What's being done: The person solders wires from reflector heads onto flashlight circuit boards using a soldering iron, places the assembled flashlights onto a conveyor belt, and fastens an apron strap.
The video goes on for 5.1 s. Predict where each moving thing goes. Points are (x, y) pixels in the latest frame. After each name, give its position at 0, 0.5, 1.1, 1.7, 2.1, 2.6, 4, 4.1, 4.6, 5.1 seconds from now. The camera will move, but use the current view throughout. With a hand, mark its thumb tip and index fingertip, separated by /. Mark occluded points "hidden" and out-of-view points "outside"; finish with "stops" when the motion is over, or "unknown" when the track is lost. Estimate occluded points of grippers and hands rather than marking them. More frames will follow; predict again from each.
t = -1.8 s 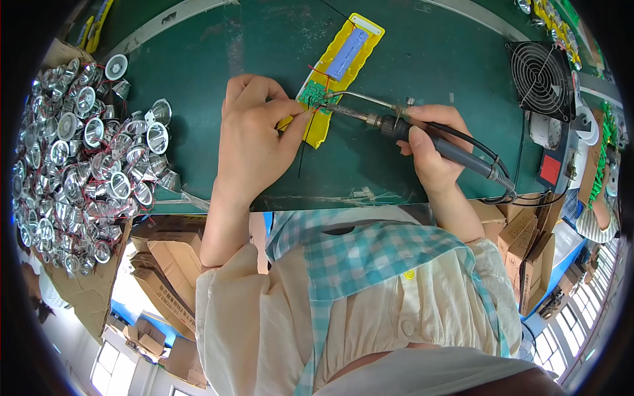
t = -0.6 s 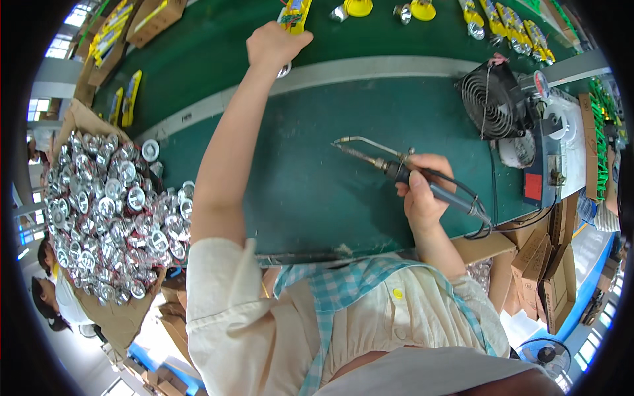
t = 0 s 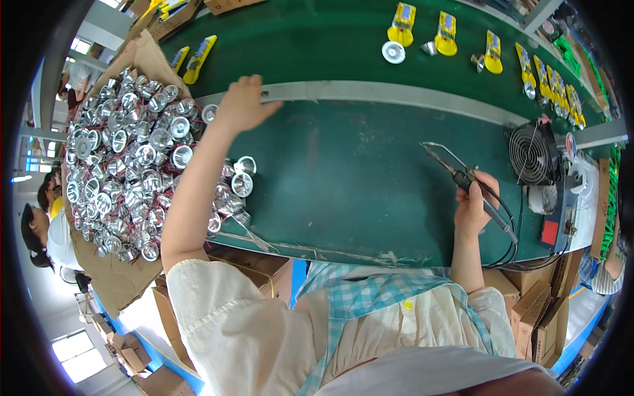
soldering iron: (471, 188) (478, 194) (482, 187) (481, 188) (460, 203) (436, 218) (432, 214) (432, 214) (427, 211) (426, 211)
yellow flashlight body: (199, 58) (207, 56) (384, 162) (385, 170) stops
silver reflector head: hidden hidden hidden (182, 112) (300, 168) hidden hidden hidden hidden hidden
left hand: (278, 101)/(259, 79) (203, 73)/(195, 72) (373, 192)/(357, 160) (197, 99)/(199, 105) (280, 134)/(280, 140) (344, 186)/(344, 179) (353, 190)/(353, 184) (352, 189)/(353, 183) (356, 184)/(353, 180) (356, 184)/(353, 181)
right hand: (477, 184)/(481, 174) (475, 190)/(480, 184) (490, 184)/(494, 175) (489, 187)/(490, 176) (466, 202)/(469, 190) (436, 218)/(440, 203) (432, 214)/(438, 200) (432, 214)/(438, 200) (427, 211)/(433, 197) (422, 211)/(429, 198)

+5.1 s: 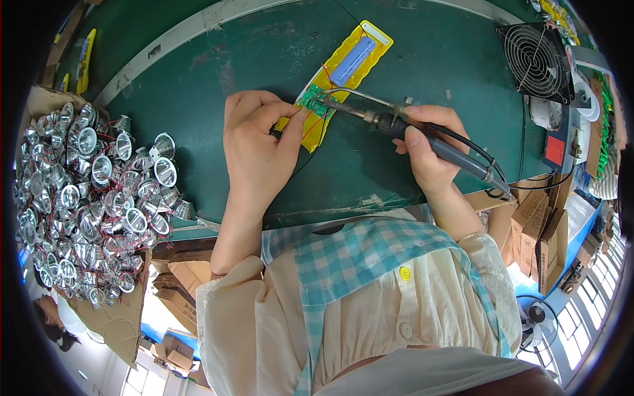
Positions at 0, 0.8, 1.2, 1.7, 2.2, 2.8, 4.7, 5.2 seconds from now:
soldering iron: (410, 133) (464, 125) (478, 114) (471, 107) (478, 105) (495, 125) (392, 134) (385, 138)
yellow flashlight body: (338, 84) (326, 1) outside stops
yellow flashlight body: (85, 60) (85, 60) (85, 60) (95, 48) (305, 76) (311, 85) stops
left hand: (298, 115)/(293, 112) (314, 56)/(279, 38) outside (105, 53)/(90, 64) (314, 115)/(264, 81) (205, 115)/(189, 115) (275, 121)/(272, 117) (274, 122)/(271, 119)
right hand: (405, 134)/(411, 114) (470, 121)/(473, 105) (488, 111)/(489, 99) (482, 103)/(481, 92) (491, 99)/(493, 83) (513, 130)/(514, 110) (387, 141)/(393, 114) (377, 147)/(377, 120)

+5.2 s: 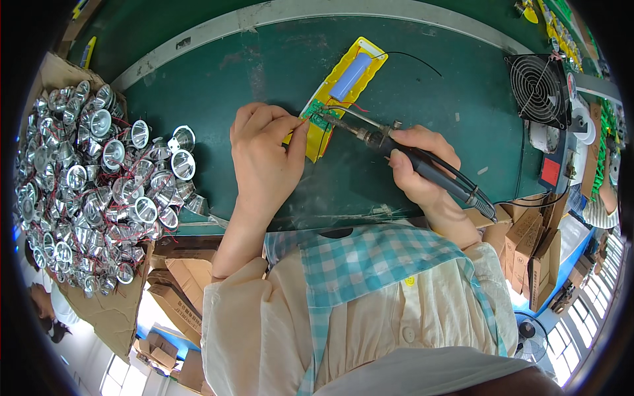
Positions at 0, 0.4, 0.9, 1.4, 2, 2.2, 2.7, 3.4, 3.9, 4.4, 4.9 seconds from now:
soldering iron: (404, 152) (409, 152) (414, 153) (409, 156) (422, 155) (448, 153) (500, 145) (496, 130) (492, 119) (491, 116) (485, 115)
yellow flashlight body: (340, 97) (340, 97) (340, 97) (340, 97) (340, 97) (340, 97) outside outside stops
left hand: (301, 128)/(299, 125) (300, 128)/(298, 125) (305, 135)/(304, 130) (306, 135)/(305, 130) (305, 137)/(305, 131) (326, 143)/(305, 111) outside (207, 175)/(163, 170) (117, 214)/(94, 249) (102, 165)/(75, 181) (107, 198)/(84, 196)
right hand: (395, 160)/(398, 136) (402, 160)/(409, 135) (405, 154)/(411, 133) (402, 155)/(408, 134) (423, 156)/(429, 136) (453, 153)/(460, 134) (506, 144)/(510, 132) (505, 129)/(510, 115) (502, 118)/(503, 106) (498, 115)/(500, 102) (487, 111)/(491, 101)

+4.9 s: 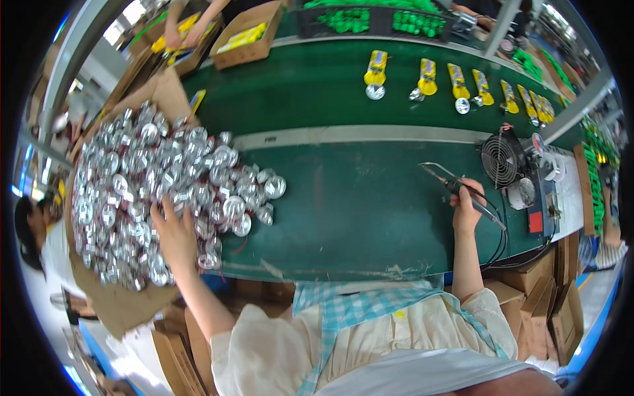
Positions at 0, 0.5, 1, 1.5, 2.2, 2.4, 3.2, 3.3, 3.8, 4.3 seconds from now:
left hand: (183, 212)/(164, 199) (182, 192)/(168, 177) (301, 247)/(295, 223) (307, 265)/(305, 242) (301, 256)/(299, 234) (290, 248)/(287, 232) (308, 264)/(305, 243) (310, 267)/(305, 245) (318, 262)/(313, 238) (299, 246)/(298, 234)
right hand: (464, 188)/(466, 180) (466, 191)/(469, 184) (457, 182)/(458, 174) (452, 189)/(453, 183) (457, 191)/(460, 184) (454, 192)/(456, 185) (460, 192)/(462, 185) (459, 191)/(460, 185) (467, 180)/(466, 175) (457, 184)/(454, 178)

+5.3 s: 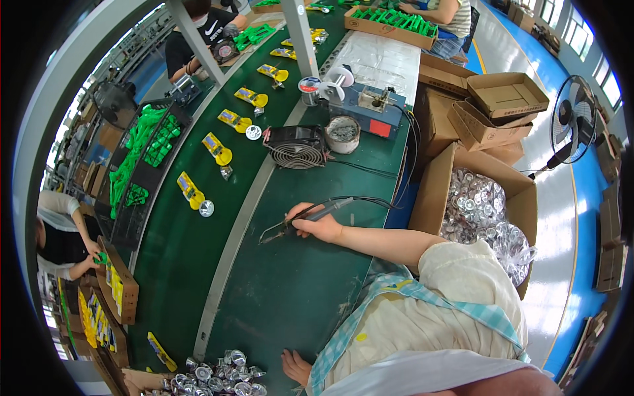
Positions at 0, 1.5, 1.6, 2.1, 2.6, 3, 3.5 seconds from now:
soldering iron: (305, 219) (308, 205) (306, 204) (309, 204) (306, 214) (301, 273) (296, 273)
yellow flashlight body: (161, 351) (163, 320) (204, 296) (265, 286) stops
left hand: (303, 357)/(293, 353) (178, 325)/(169, 331) (220, 313)/(203, 313) (212, 371)/(203, 379) (195, 364)/(194, 364) (269, 316)/(267, 316) (274, 314)/(270, 314)
right hand: (295, 224)/(289, 221) (305, 199)/(300, 194) (306, 199)/(299, 193) (311, 197)/(303, 191) (305, 207)/(299, 201) (304, 273)/(294, 266) (297, 273)/(289, 265)

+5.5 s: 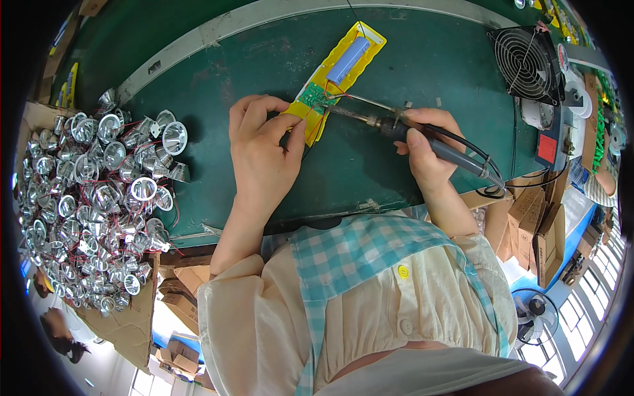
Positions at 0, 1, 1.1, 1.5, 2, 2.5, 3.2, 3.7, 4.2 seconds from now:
soldering iron: (410, 133) (409, 135) (408, 134) (401, 128) (411, 131) (435, 138) (468, 120) (469, 104) (461, 104)
yellow flashlight body: (71, 84) (71, 84) (71, 84) (71, 84) (71, 84) (71, 84) (71, 84) (85, 76) (104, 43)
right hand: (408, 134)/(412, 115) (411, 137)/(413, 117) (410, 136)/(412, 116) (400, 129)/(405, 109) (408, 131)/(412, 112) (439, 136)/(441, 117) (477, 120)/(480, 110) (479, 103)/(480, 93) (473, 102)/(475, 94)

